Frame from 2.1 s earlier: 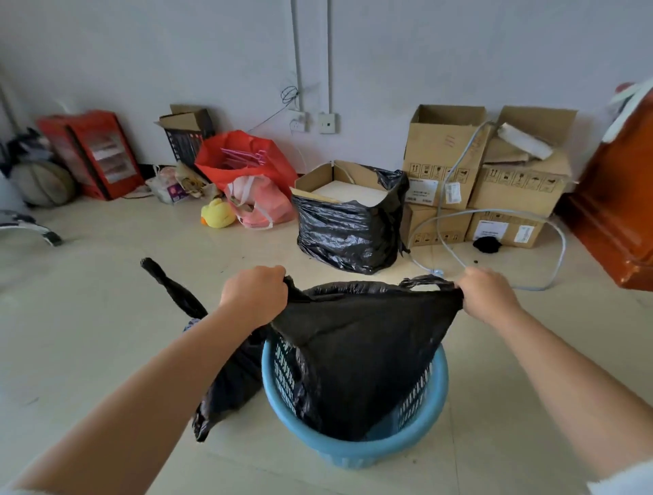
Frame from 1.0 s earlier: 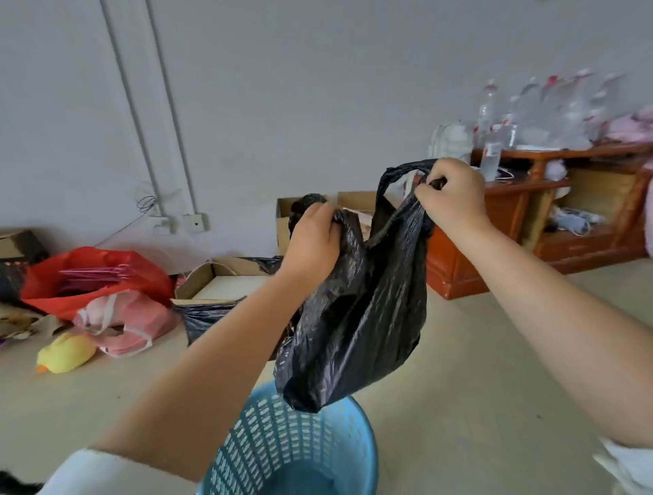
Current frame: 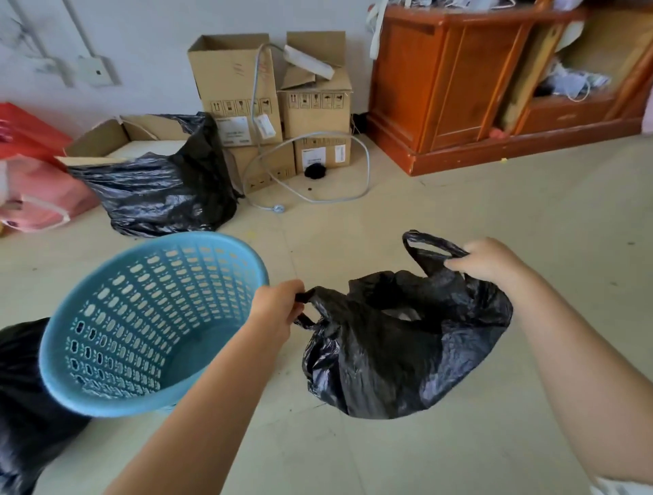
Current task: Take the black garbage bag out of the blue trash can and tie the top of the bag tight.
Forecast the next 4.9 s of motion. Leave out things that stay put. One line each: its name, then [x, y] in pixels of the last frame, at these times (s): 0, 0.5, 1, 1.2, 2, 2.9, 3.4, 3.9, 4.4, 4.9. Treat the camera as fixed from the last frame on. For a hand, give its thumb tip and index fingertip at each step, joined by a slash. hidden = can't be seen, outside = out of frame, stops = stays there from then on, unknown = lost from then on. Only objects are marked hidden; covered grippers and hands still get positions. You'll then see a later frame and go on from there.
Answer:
black garbage bag: [403, 347] [405, 341] [405, 319] [398, 342] [394, 341] [372, 352] [372, 370] [364, 372] [366, 373] [368, 368]
left hand: [298, 297]/[300, 296] [288, 328]/[286, 332] [292, 181]/[311, 163] [277, 237]/[283, 246] [327, 295]/[285, 271] [311, 272]/[318, 279] [325, 315]/[326, 316] [347, 320]/[350, 316] [330, 272]/[355, 286] [349, 322]/[346, 312]
right hand: [446, 265]/[461, 275] [444, 237]/[455, 249] [559, 179]/[532, 196] [565, 217]/[545, 233] [463, 289]/[458, 275] [445, 254]/[423, 249] [395, 299]/[391, 295] [376, 302]/[359, 307] [371, 324]/[355, 333] [376, 314]/[371, 310]

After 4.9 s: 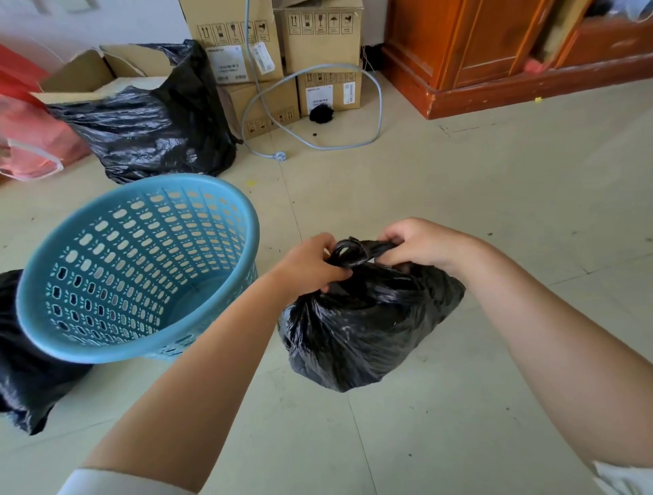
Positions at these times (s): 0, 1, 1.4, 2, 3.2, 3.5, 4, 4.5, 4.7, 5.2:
black garbage bag: [365, 322] [369, 310] [372, 288] [402, 323] [387, 335] [392, 340] [398, 358] [382, 359] [389, 371] [401, 350]
left hand: [346, 273]/[342, 261] [313, 214]/[328, 227] [292, 188]/[294, 212] [328, 282]/[309, 296] [400, 252]/[412, 281] [380, 269]/[378, 287] [411, 318]/[372, 323] [386, 290]/[372, 307] [382, 280]/[370, 303] [368, 293]/[376, 302]
right hand: [376, 264]/[371, 260] [380, 230]/[376, 238] [434, 141]/[447, 178] [467, 284]/[493, 296] [443, 321]/[434, 325] [438, 297]/[451, 307] [427, 286]/[426, 293] [410, 297]/[399, 245] [415, 278]/[403, 286] [410, 290]/[418, 305]

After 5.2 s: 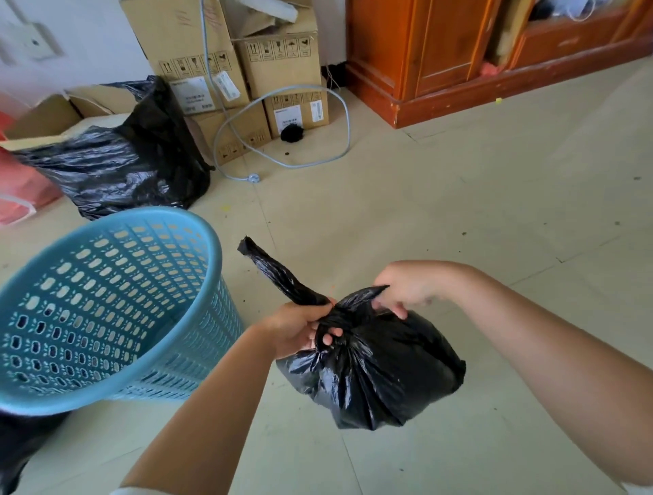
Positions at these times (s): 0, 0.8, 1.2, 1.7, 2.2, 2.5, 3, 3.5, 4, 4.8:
black garbage bag: [372, 362] [352, 347] [352, 334] [380, 363] [379, 390] [387, 384] [384, 387] [372, 393] [373, 408] [290, 476]
left hand: [336, 308]/[344, 316] [324, 278]/[343, 281] [336, 316]/[320, 306] [345, 323]/[333, 314] [324, 303]/[335, 301] [336, 304]/[345, 298] [347, 317]/[342, 313] [300, 286]/[316, 311] [296, 334]/[306, 354] [111, 430]/[116, 436]
right hand: [376, 300]/[384, 315] [359, 267]/[356, 280] [383, 315]/[384, 331] [371, 323]/[357, 315] [356, 325]/[355, 336] [362, 326]/[363, 331] [365, 301]/[359, 308] [372, 309]/[360, 317] [389, 355]/[393, 362] [281, 414]/[292, 413]

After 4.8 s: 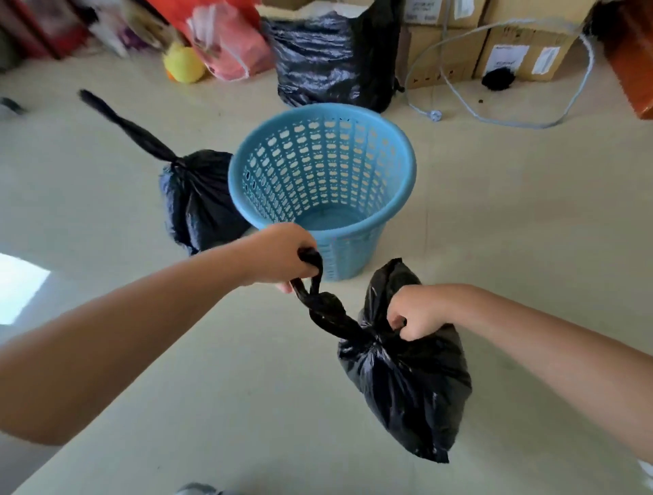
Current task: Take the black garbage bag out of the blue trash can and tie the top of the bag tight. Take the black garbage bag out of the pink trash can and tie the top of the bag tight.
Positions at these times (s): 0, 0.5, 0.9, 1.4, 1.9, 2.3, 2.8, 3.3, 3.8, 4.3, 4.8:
black garbage bag: [408, 373] [216, 350] [145, 299] [151, 296] outside outside hidden hidden hidden hidden hidden
black garbage bag: [202, 202] [202, 202] [202, 202] [191, 211] [60, 81] outside hidden hidden hidden hidden hidden
left hand: [313, 267]/[311, 273] [58, 202]/[69, 206] outside outside outside unknown
right hand: [405, 329]/[415, 333] [186, 227]/[187, 234] [77, 131]/[92, 139] [85, 111]/[81, 115] outside unknown

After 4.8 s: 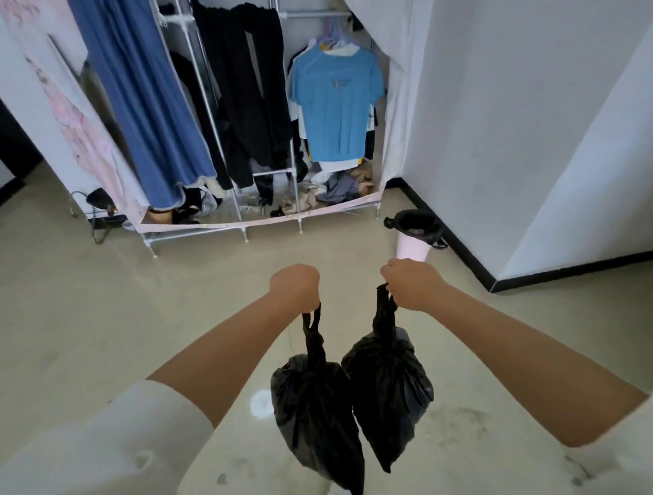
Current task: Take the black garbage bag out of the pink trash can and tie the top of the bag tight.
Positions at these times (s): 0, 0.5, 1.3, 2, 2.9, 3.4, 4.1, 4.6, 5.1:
black garbage bag: [316, 413] [335, 264] [336, 232] [325, 242] [337, 249] stops
black garbage bag: [388, 393] [380, 264] [354, 224] [353, 241] stops
left hand: [299, 292]/[303, 298] [336, 195]/[340, 191] [332, 189]/[332, 192] [345, 211]/[344, 211] [414, 228]/[410, 228] [410, 237]/[411, 235] [410, 231]/[410, 231] [413, 231]/[409, 233] [398, 224]/[390, 226]
right hand: [393, 282]/[392, 276] [380, 195]/[381, 196] [358, 189]/[359, 191] [362, 207]/[362, 208] [437, 229]/[435, 228] [422, 240]/[420, 240] [421, 227]/[422, 226] [432, 229]/[436, 229] [433, 228]/[442, 230]

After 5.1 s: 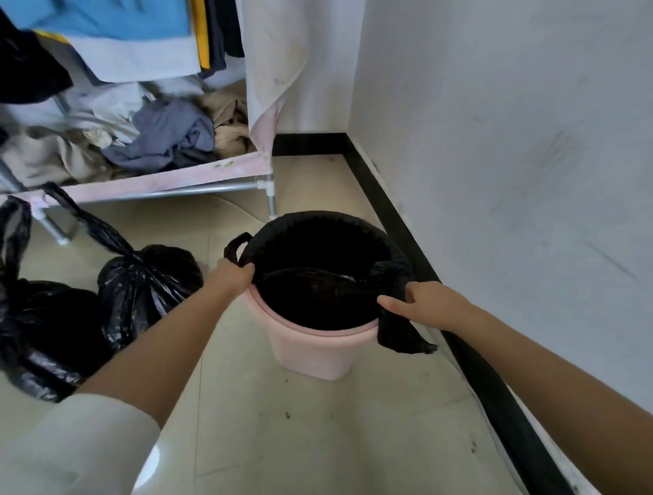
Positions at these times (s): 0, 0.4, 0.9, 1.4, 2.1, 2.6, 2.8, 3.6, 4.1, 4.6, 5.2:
black garbage bag: [326, 274] [329, 276] [333, 273] [326, 269] [103, 216] outside outside outside outside outside outside
left hand: [250, 265]/[233, 267] [248, 257]/[245, 238] [281, 207]/[277, 208] [262, 98]/[276, 103] unknown
right hand: [373, 300]/[408, 312] [426, 335]/[435, 338] [440, 189]/[436, 196] [430, 112]/[413, 113] unknown

